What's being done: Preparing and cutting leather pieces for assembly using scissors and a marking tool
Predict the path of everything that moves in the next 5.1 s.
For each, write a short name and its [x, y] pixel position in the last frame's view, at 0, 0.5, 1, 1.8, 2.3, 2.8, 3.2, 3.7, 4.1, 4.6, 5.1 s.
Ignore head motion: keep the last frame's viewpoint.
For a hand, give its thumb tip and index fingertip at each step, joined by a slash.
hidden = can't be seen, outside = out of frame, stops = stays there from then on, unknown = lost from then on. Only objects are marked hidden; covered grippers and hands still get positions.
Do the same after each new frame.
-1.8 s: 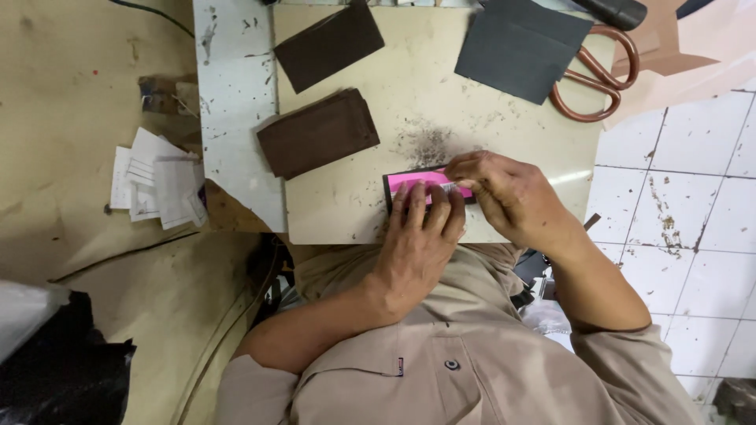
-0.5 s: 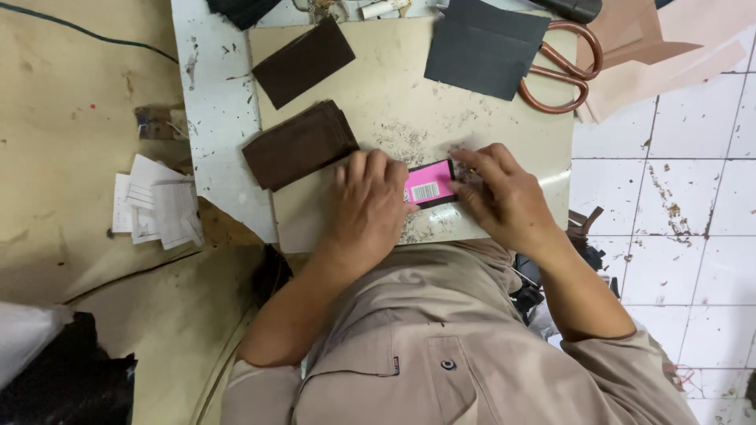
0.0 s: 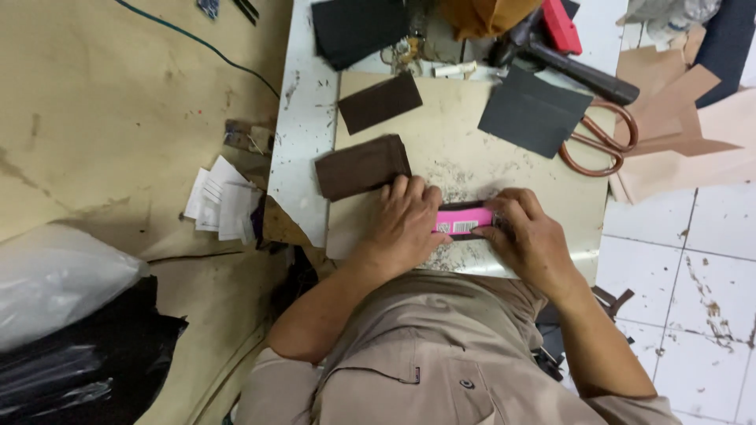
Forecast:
pink barcode card template: [456, 221] [541, 184] [519, 182] [528, 197] [528, 203] [535, 212] [487, 218] [450, 215] [452, 209] stops
dark brown leather piece: [456, 224] [431, 160] [379, 102] stops
dark brown leather piece: [361, 166] [361, 166] [361, 166] [371, 170] [400, 248] [462, 217] [441, 210] [449, 211] stops
left hand: [444, 242]/[430, 208] [425, 183]/[418, 166] [364, 136]/[341, 111] [362, 181]/[361, 162] [400, 252]/[394, 246] [451, 207]/[462, 203] [423, 238]/[420, 214] stops
right hand: [478, 232]/[486, 208] [545, 196]/[564, 205] [543, 203]/[546, 209] [559, 210]/[563, 201] [565, 214]/[566, 218] [571, 218]/[577, 207] [519, 226]/[529, 202] [479, 219]/[489, 199] [477, 218]/[483, 206] stops

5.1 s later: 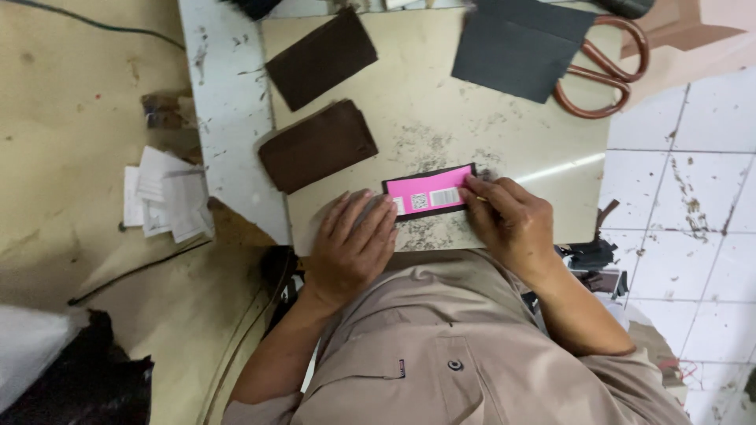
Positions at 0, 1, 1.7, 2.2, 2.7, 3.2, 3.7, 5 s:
pink barcode card template: [430, 192] [431, 192] [430, 190] [430, 191] [430, 194] [426, 194] [413, 198] [428, 192]
dark brown leather piece: [430, 195] [431, 193] [430, 191] [431, 193] [429, 196] [425, 200] [413, 204] [428, 197]
thin brass marking tool: hidden hidden hidden hidden hidden [457, 183] [401, 195] [470, 177]
left hand: [396, 229]/[399, 208] [396, 228]/[400, 207] [396, 227]/[400, 205] [396, 227]/[400, 207] [415, 228]/[406, 208] [462, 236]/[453, 205] [464, 237]/[451, 218] [463, 238]/[458, 202]
right hand: [461, 193]/[463, 182] [464, 192]/[464, 182] [466, 190]/[464, 180] [466, 191]/[465, 182] [463, 197]/[463, 190] [491, 192]/[459, 190] [420, 192]/[415, 197] [481, 196]/[473, 193]

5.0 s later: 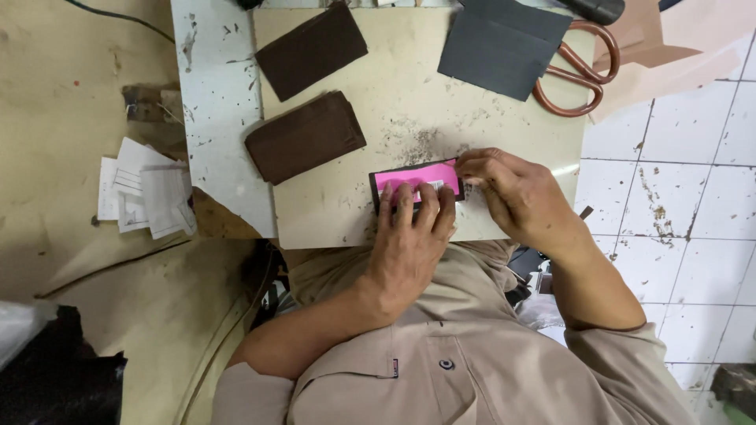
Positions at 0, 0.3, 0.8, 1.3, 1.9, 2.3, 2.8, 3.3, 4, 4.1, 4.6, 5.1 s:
pink barcode card template: [417, 181] [418, 180] [426, 182] [429, 187] [504, 131] [496, 129] [489, 141] [496, 160] [521, 152] [524, 155] [481, 181] [420, 175]
dark brown leather piece: [417, 185] [417, 186] [425, 185] [426, 184] [426, 178] [312, 22] [315, 52] stops
dark brown leather piece: [305, 137] [305, 137] [305, 137] [305, 137] [305, 137] [305, 137] [317, 131] [322, 126] [431, 178] [425, 179] [418, 178] [417, 176]
left hand: [450, 227]/[447, 190] [452, 228]/[447, 190] [418, 210]/[405, 174] [419, 210]/[403, 174] [410, 192]/[397, 185] [301, 46]/[303, 39] [328, 168]/[301, 127] [338, 158]/[308, 118] [415, 200]/[398, 191] [418, 205]/[393, 196] [376, 202]/[364, 180] [389, 214]/[385, 189]
right hand: [469, 180]/[461, 179] [481, 173]/[473, 174] [533, 164]/[509, 158] [452, 200]/[453, 161] [512, 148]/[529, 156] [509, 153]/[524, 161] [508, 159]/[517, 163] [526, 174]/[534, 172] [552, 173]/[552, 172] [556, 173]/[556, 171] [519, 186]/[530, 157] [452, 178]/[463, 158]

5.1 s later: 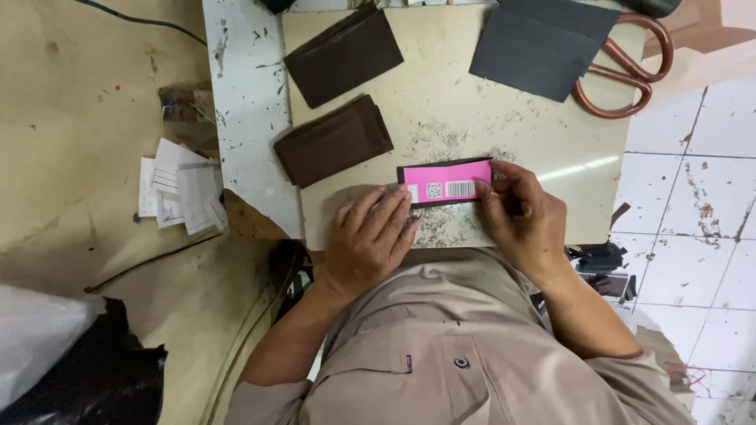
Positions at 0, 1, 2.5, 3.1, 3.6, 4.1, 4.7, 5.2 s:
pink barcode card template: [448, 183] [448, 179] [447, 180] [444, 182] [430, 186] [439, 184] [445, 181] [446, 181]
dark brown leather piece: [445, 184] [447, 181] [447, 181] [444, 187] [430, 191] [439, 190] [444, 187] [446, 187]
thin brass marking tool: hidden hidden hidden hidden [419, 177] [450, 173] [488, 166] hidden
left hand: [415, 222]/[412, 197] [416, 219]/[415, 195] [423, 218]/[414, 195] [484, 232]/[473, 195] [482, 232]/[470, 206] [480, 231]/[473, 197] stops
right hand: [481, 185]/[493, 166] [478, 182]/[482, 172] [480, 182]/[482, 176] [577, 159]/[537, 155] [440, 174]/[432, 179] [471, 186]/[460, 187] [498, 183]/[489, 185] [528, 175]/[519, 175]

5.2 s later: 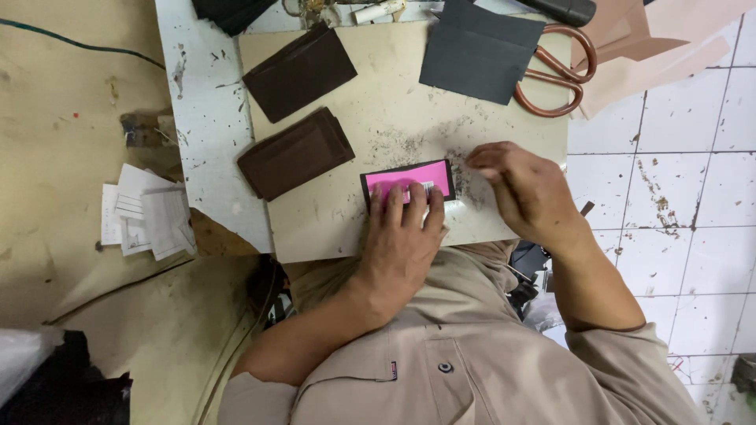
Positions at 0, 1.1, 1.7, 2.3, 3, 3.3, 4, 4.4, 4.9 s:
pink barcode card template: [408, 181] [488, 158] [479, 172] [415, 192] [453, 197] stops
dark brown leather piece: [408, 187] [412, 191] [301, 82] [306, 73] [367, 144] [390, 162] [386, 156] [376, 166] [377, 172]
copper-handled scissors: [539, 67] [539, 67] [539, 67] [539, 67] [537, 80] [533, 85] [549, 198] [463, 234] [453, 239]
left hand: [442, 228]/[434, 192] [397, 193]/[383, 183] [295, 140]/[264, 109] [291, 108]/[259, 83] [345, 143]/[338, 129] [377, 146]/[378, 124] [386, 150]/[381, 124] [384, 160]/[389, 127] [386, 174]/[388, 134]
right hand: [479, 166]/[471, 167] [506, 164]/[508, 164] [494, 167]/[499, 178] [439, 160]/[445, 125] [553, 116]/[557, 56] [546, 128]/[547, 63] [532, 244]/[524, 240] [474, 286]/[445, 257] [453, 285]/[436, 258]

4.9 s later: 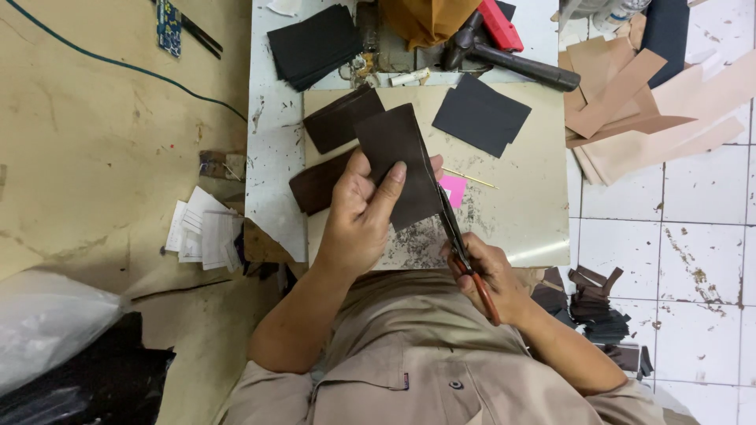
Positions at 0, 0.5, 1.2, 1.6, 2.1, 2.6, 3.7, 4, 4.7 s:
dark brown leather piece: [399, 165] [401, 167] [404, 170] [405, 171] [404, 171] [410, 178] [411, 180] stops
left hand: [406, 168]/[409, 141] [405, 170]/[410, 140] [410, 174]/[416, 143] [411, 176]/[419, 148] [410, 174]/[418, 148] [420, 184]/[424, 145] [419, 188]/[428, 151] [419, 188]/[423, 145] [416, 191]/[418, 149]

